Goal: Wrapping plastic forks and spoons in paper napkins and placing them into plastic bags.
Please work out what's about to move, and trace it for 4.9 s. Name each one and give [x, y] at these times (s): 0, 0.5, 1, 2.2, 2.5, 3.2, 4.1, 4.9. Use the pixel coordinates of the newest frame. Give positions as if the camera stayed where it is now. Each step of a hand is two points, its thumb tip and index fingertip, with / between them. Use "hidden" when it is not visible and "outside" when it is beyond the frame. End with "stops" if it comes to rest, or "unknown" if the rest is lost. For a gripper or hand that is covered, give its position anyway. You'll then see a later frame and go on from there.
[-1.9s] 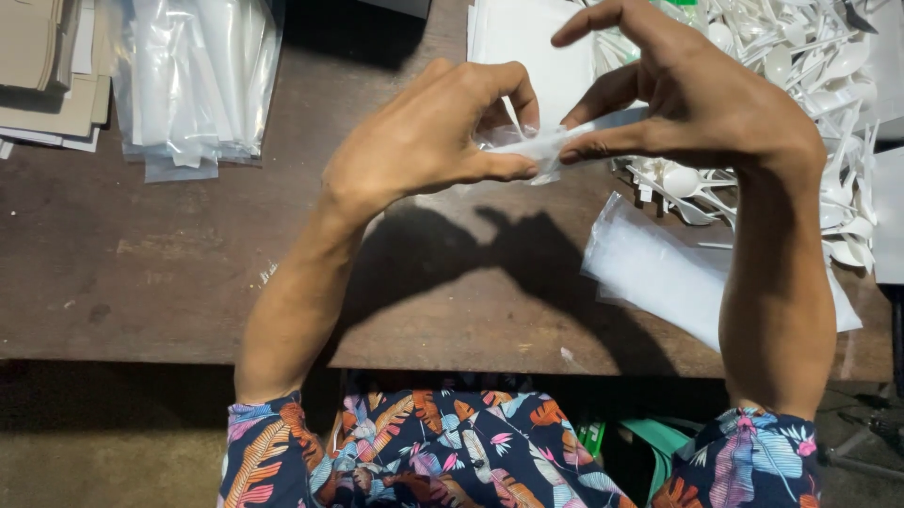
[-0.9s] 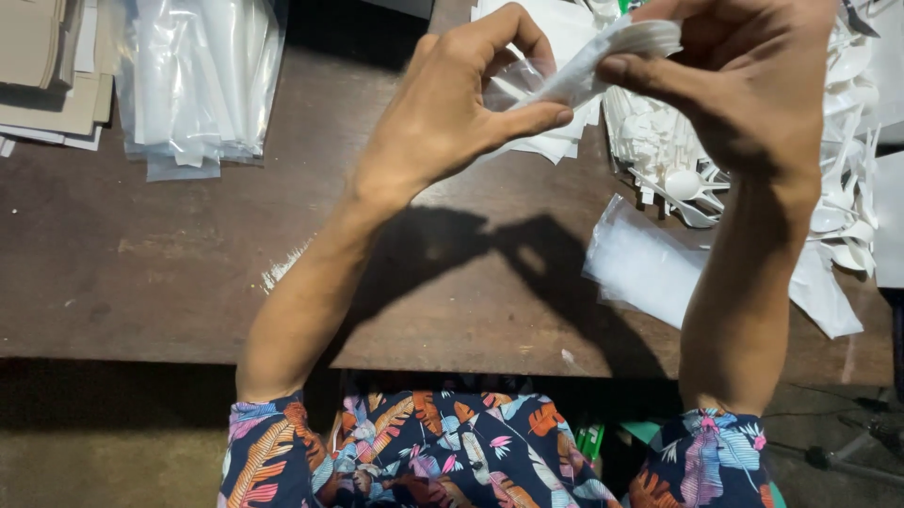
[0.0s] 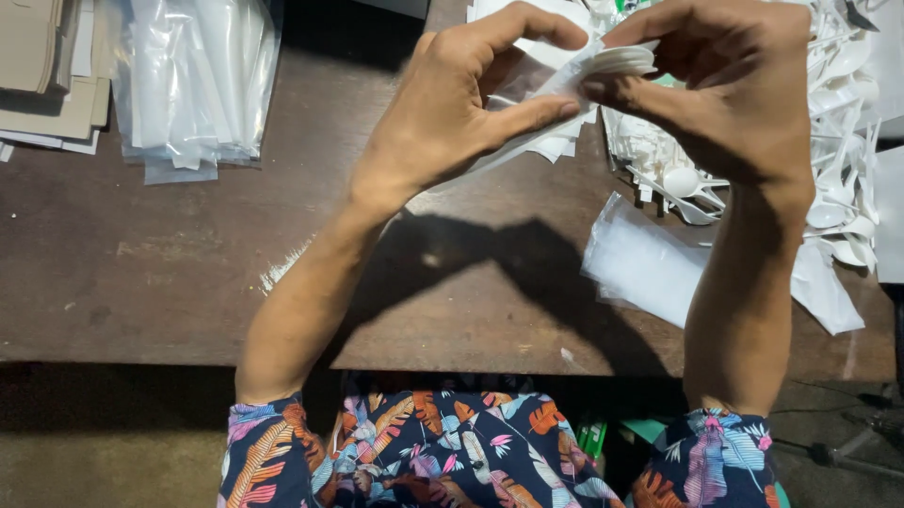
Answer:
clear plastic bag: [501, 130] [488, 147] [491, 145] [520, 135] [517, 136] [524, 138] [523, 151] [520, 145]
napkin-wrapped fork and spoon: [544, 102] [502, 136] [494, 145] [520, 145] [516, 142] [521, 147] [521, 160] [518, 157]
paper-wrapped toothpick: hidden hidden hidden hidden hidden [693, 153] [732, 128] [729, 100]
left hand: [586, 113]/[578, 52] [570, 89]/[563, 22] [574, 101]/[565, 29] [575, 121]/[567, 94] [564, 115]/[550, 93] [562, 135]/[554, 105] [562, 157]/[559, 118] [555, 158]/[554, 115]
right hand: [592, 88]/[609, 38] [575, 87]/[585, 59] [580, 91]/[575, 78] [599, 111]/[619, 100] [681, 124]/[688, 121] [685, 167]/[690, 147] [791, 113]/[804, 111] [793, 78]/[803, 79]

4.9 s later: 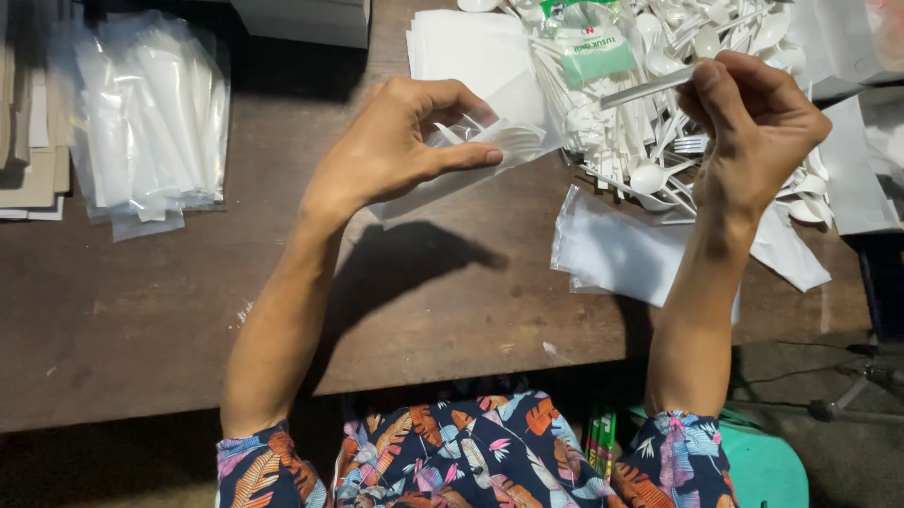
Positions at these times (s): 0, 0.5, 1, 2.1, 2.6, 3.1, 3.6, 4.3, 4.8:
clear plastic bag: [463, 155] [472, 154] [483, 168] [497, 150] [497, 154] [500, 149] [497, 144] [433, 178] [388, 162]
napkin-wrapped fork and spoon: [463, 167] [469, 168] [483, 179] [497, 157] [500, 158] [501, 160] [497, 154] [435, 182] [389, 166]
paper-wrapped toothpick: [653, 86] [599, 86] [512, 112] [507, 96] [494, 119] hidden hidden hidden hidden
left hand: [496, 162]/[491, 123] [501, 166]/[494, 128] [520, 176]/[513, 143] [523, 125]/[507, 111] [523, 128]/[508, 115] [525, 112]/[506, 87] [521, 132]/[502, 120] [443, 199]/[436, 187] [392, 190]/[382, 181]
right hand: [703, 59]/[713, 59] [661, 63]/[672, 56] [552, 76]/[571, 68] [576, 47]/[562, 56] [556, 56]/[522, 88] [531, 99]/[533, 55] [533, 58]/[540, 36] [462, 123]/[457, 97] [402, 91]/[404, 75]

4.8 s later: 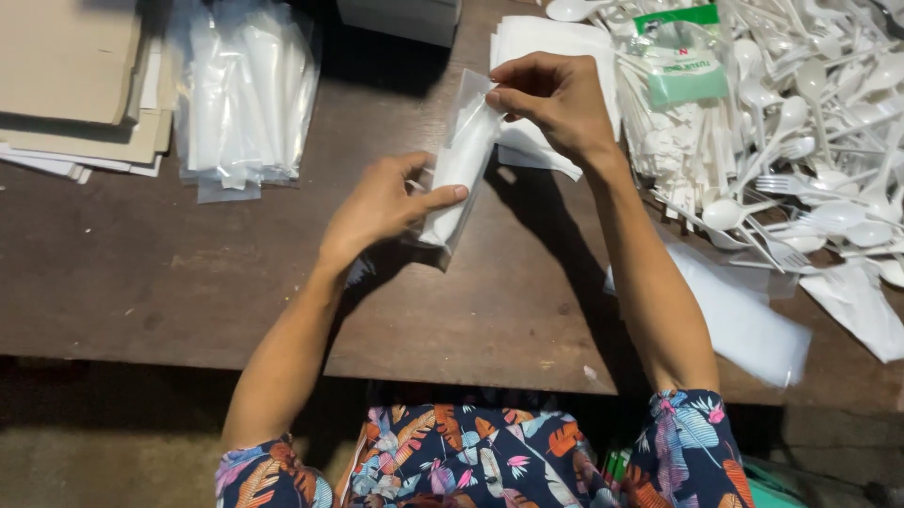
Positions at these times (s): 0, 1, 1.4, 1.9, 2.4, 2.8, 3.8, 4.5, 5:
clear plastic bag: [459, 162] [339, 102] [337, 123] stops
napkin-wrapped fork and spoon: [460, 167] [340, 102] [341, 123] stops
white paper napkin: hidden [549, 78] [562, 83] [569, 83] [559, 120] [497, 276] stops
left hand: [464, 192]/[453, 181] [350, 135]/[337, 122] [508, 151]/[523, 122] [511, 140]/[522, 133] [514, 139]/[523, 134] [481, 285]/[487, 241] [518, 298]/[543, 217] [740, 154]/[749, 151] [796, 167]/[780, 163]
right hand: [487, 96]/[492, 80] [389, 85]/[388, 71] [591, 145]/[594, 124] [589, 141]/[584, 134] [596, 146]/[587, 133] [533, 322]/[529, 300] [789, 211]/[784, 187] [809, 206]/[817, 193] [895, 154]/outside

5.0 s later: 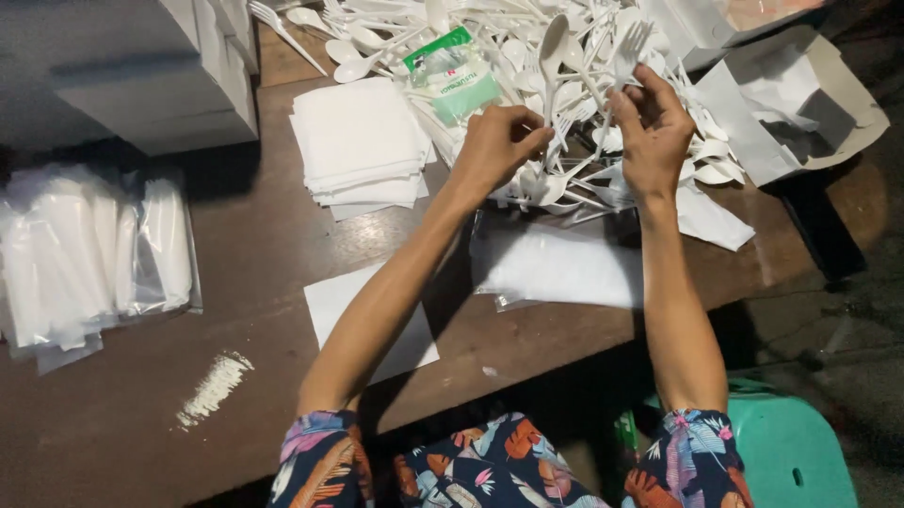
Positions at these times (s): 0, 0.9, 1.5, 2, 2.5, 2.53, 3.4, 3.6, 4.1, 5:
white plastic spoon: [549, 73] [360, 185] [337, 267] [343, 317] [356, 317] [356, 317] [353, 321] [356, 319] [357, 317] [359, 312]
white plastic fork: [621, 73] [367, 183] [341, 267] [342, 313] [356, 314] [356, 314] [353, 318] [356, 316] [357, 314] [359, 309]
left hand: [557, 133]/[549, 133] [404, 222]/[394, 222] [330, 298]/[314, 261] [306, 296]/[306, 286] stops
right hand: [621, 95]/[639, 68] [369, 191]/[361, 175] [349, 282]/[355, 270] [344, 325]/[355, 305] [397, 271]/[403, 258] [396, 271]/[401, 258] [389, 270]/[380, 242] [377, 273]/[371, 244] [349, 347]/[327, 333] [383, 265]/[392, 232]

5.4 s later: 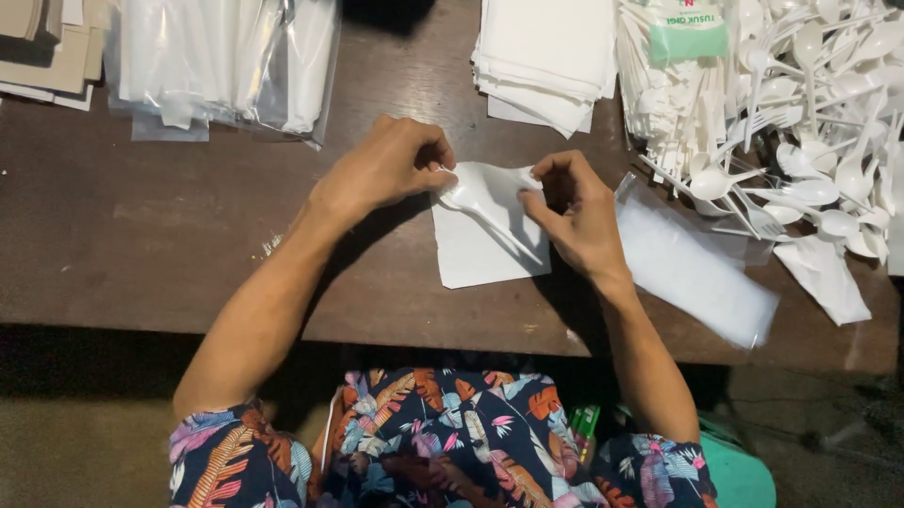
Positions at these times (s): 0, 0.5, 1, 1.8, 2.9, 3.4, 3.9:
white paper napkin: [492, 226] [466, 231] [479, 234] [494, 158] [516, 151] [521, 154] [533, 144]
white plastic spoon: [486, 222] hidden hidden [485, 139] [533, 118] [540, 119] [561, 105]
white plastic fork: [487, 219] hidden hidden [486, 141] [535, 120] [543, 119] [564, 107]
left hand: [448, 180]/[448, 169] [448, 182]/[449, 161] [475, 221]/[470, 187] [510, 187]/[502, 106] [506, 165]/[491, 136] [497, 140]/[507, 132] [497, 162]/[518, 138]
right hand: [525, 195]/[536, 172] [483, 252]/[477, 219] [498, 231]/[513, 197] [507, 181]/[520, 169] [532, 164]/[542, 150] [532, 165]/[538, 152] [543, 157]/[549, 144]

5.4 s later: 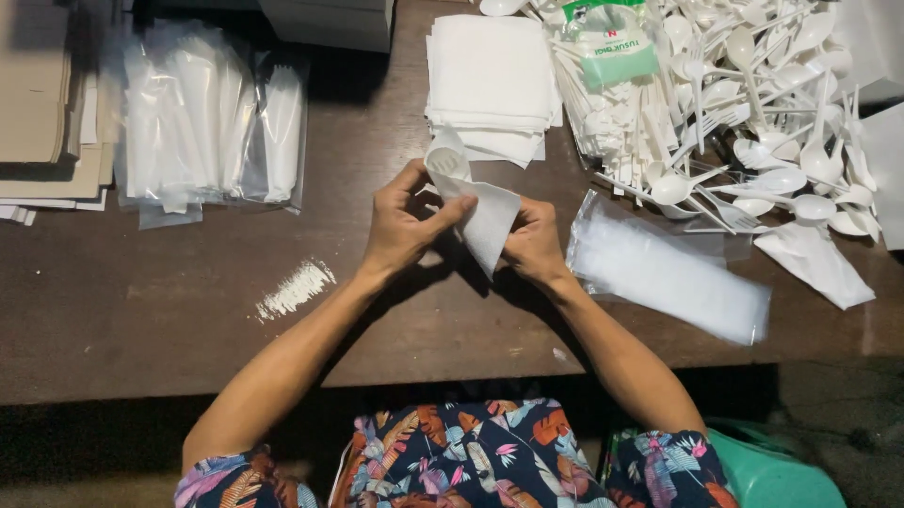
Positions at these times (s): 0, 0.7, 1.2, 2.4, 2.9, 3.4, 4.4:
white paper napkin: [477, 209] [461, 196] [453, 197] [460, 226] [464, 239] [470, 237] [480, 238]
white plastic spoon: [458, 181] [434, 185] [435, 186] [473, 192] hidden hidden hidden
white plastic fork: [458, 182] [436, 185] [436, 186] [474, 193] hidden hidden hidden
clear plastic bag: hidden hidden hidden [667, 268] [667, 268] [667, 268] [612, 182]
left hand: [478, 207]/[456, 171] [460, 189]/[437, 180] [468, 192]/[441, 182] [475, 216]/[464, 202] [472, 228]/[466, 202] [492, 228]/[470, 200] [557, 176]/[556, 153]
right hand: [456, 229]/[476, 223] [485, 187]/[478, 208] [462, 221]/[473, 193] [481, 199]/[480, 183] [479, 213]/[500, 189] [595, 244]/[596, 217] [666, 189]/[669, 170]

